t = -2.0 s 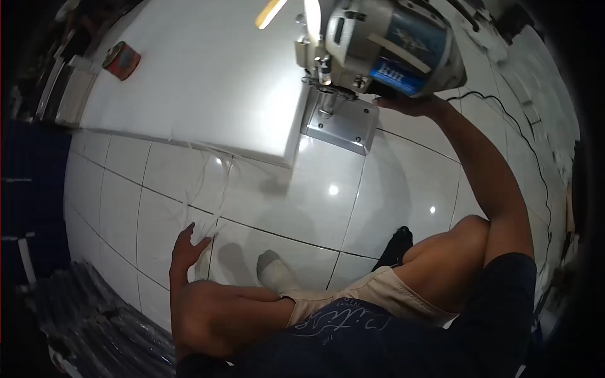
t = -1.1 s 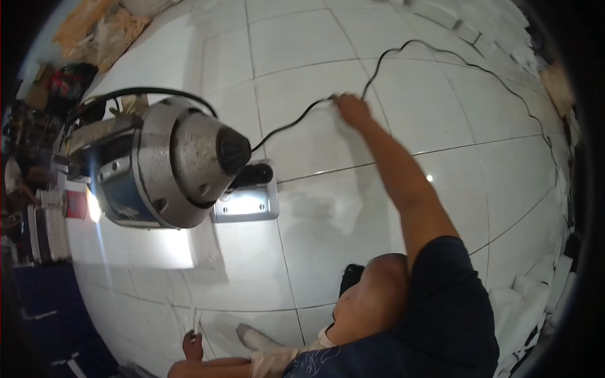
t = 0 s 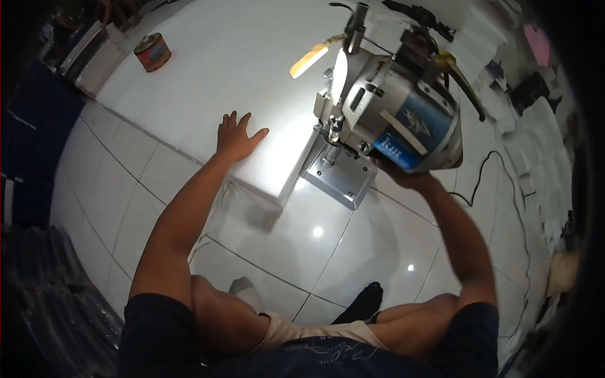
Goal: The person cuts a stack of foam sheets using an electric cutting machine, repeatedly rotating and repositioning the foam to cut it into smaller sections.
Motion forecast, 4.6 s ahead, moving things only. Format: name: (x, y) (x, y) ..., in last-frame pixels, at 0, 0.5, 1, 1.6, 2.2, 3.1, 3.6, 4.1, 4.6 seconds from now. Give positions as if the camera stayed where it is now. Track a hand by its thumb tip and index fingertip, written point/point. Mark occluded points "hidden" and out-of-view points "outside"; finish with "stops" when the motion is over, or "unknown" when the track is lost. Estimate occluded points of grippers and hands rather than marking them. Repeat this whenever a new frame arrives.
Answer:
electric cutting machine: (389, 118) (381, 122) (382, 126) (378, 124) (375, 120) (371, 119) (358, 112) (345, 105) (330, 95)
left hand: (266, 132)/(246, 114) (270, 154)/(248, 134) (271, 159)/(251, 137) (273, 160)/(246, 142) unknown
right hand: (376, 163)/(376, 153) (370, 164)/(376, 147) (377, 167)/(376, 155) (372, 165)/(368, 156) (367, 163)/(365, 154) (362, 155)/(363, 147) (356, 149)/(360, 143) (346, 140)/(348, 135) (332, 132)/(334, 127)

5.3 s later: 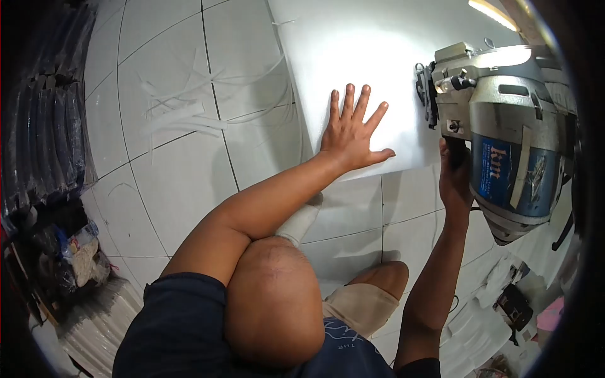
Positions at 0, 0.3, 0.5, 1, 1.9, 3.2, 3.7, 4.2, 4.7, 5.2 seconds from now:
electric cutting machine: (496, 123) (495, 106) (495, 97) (494, 87) (487, 61) (476, 252) (499, 210) (501, 214) (494, 204) (496, 201)
right hand: (443, 143)/(451, 139) (442, 127)/(451, 130) (442, 119)/(453, 124) (441, 116)/(447, 107) (432, 86)/(452, 84) (440, 260)/(445, 261) (466, 219)/(475, 221) (479, 223)/(487, 216) (476, 220)/(488, 216) (477, 223)/(478, 214)

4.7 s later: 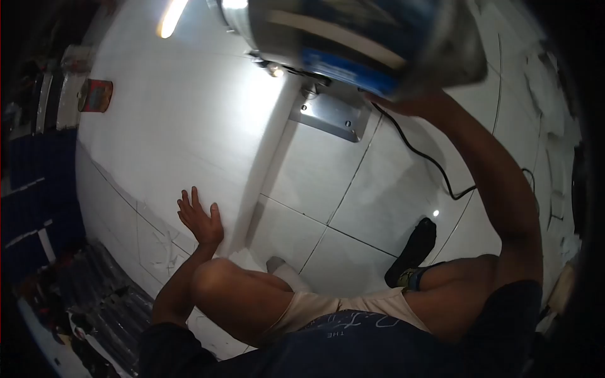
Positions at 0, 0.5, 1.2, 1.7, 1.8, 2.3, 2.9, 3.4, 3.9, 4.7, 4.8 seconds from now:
electric cutting machine: (345, 45) (325, 46) (365, 40) (370, 31) (366, 23) (369, 25) (346, 18) (304, 9) (306, 2) (270, 3) (257, 7)
left hand: (215, 205)/(194, 190) (165, 171)/(154, 160) (262, 90)/(225, 64) (259, 89)/(224, 66) (261, 90)/(224, 66) (260, 91)/(225, 67) (261, 91)/(225, 68) (268, 91)/(236, 69) (238, 90)/(210, 77) (248, 92)/(225, 79) (249, 91)/(226, 79)
right hand: (367, 89)/(363, 65) (368, 93)/(363, 80) (365, 91)/(360, 78) (350, 100)/(353, 77) (348, 103)/(350, 84) (350, 99)/(349, 78) (323, 88)/(328, 74) (307, 70)/(307, 55) (307, 75)/(311, 51) (282, 64)/(283, 51) (265, 64)/(272, 51)

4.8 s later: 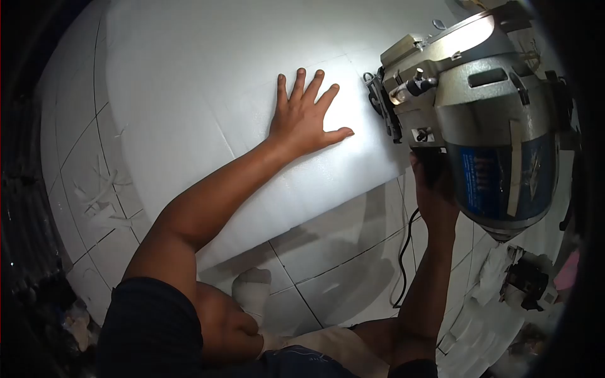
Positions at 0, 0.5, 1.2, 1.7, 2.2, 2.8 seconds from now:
electric cutting machine: (477, 118) (468, 82) (448, 44) (460, 76) (482, 215) (497, 204)
right hand: (411, 157)/(429, 156) (402, 124)/(426, 120) (385, 92)/(410, 97) (406, 143)/(418, 144) (434, 246)/(440, 248) (460, 228)/(472, 222)

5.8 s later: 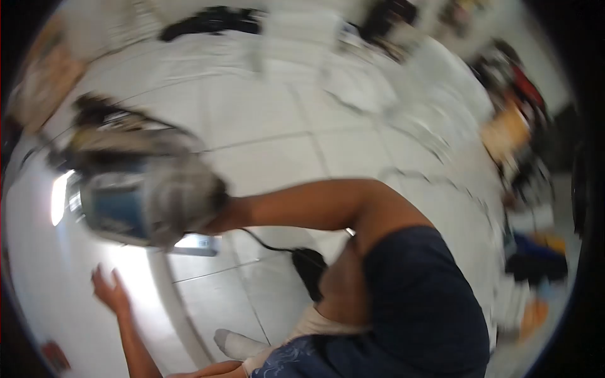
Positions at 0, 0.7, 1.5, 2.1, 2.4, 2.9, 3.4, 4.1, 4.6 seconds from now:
electric cutting machine: (142, 194) (140, 157) (141, 155) (136, 159) (137, 157) (137, 154) (149, 140) (113, 169) (106, 158)
left hand: (111, 273)/(98, 265) (114, 273)/(96, 265) (119, 258)/(94, 252) (123, 257)/(97, 250) unknown
right hand: (177, 221)/(164, 213) (180, 204)/(171, 195) (173, 206)/(166, 198) (161, 197)/(158, 192) (164, 210)/(158, 198) (161, 209)/(160, 198) (168, 206)/(169, 188) (145, 229)/(137, 221) (143, 222)/(139, 204)

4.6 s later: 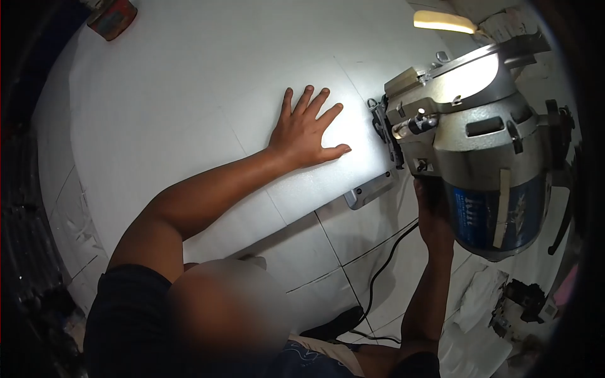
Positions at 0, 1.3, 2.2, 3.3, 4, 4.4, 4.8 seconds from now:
electric cutting machine: (473, 146) (485, 129) (483, 129) (483, 130) (463, 104) (469, 181) (468, 260)
left hand: (345, 150)/(338, 107) (357, 173)/(355, 130) (326, 119)/(307, 74) (346, 158)/(333, 115) (343, 148)/(328, 109) (337, 143)/(321, 109) (336, 140)/(324, 107)
right hand: (419, 187)/(425, 173) (420, 168)/(434, 152) (417, 169)/(429, 153) (419, 162)/(428, 155) (417, 165)/(421, 168) (426, 229)/(425, 221) (435, 278)/(442, 264)

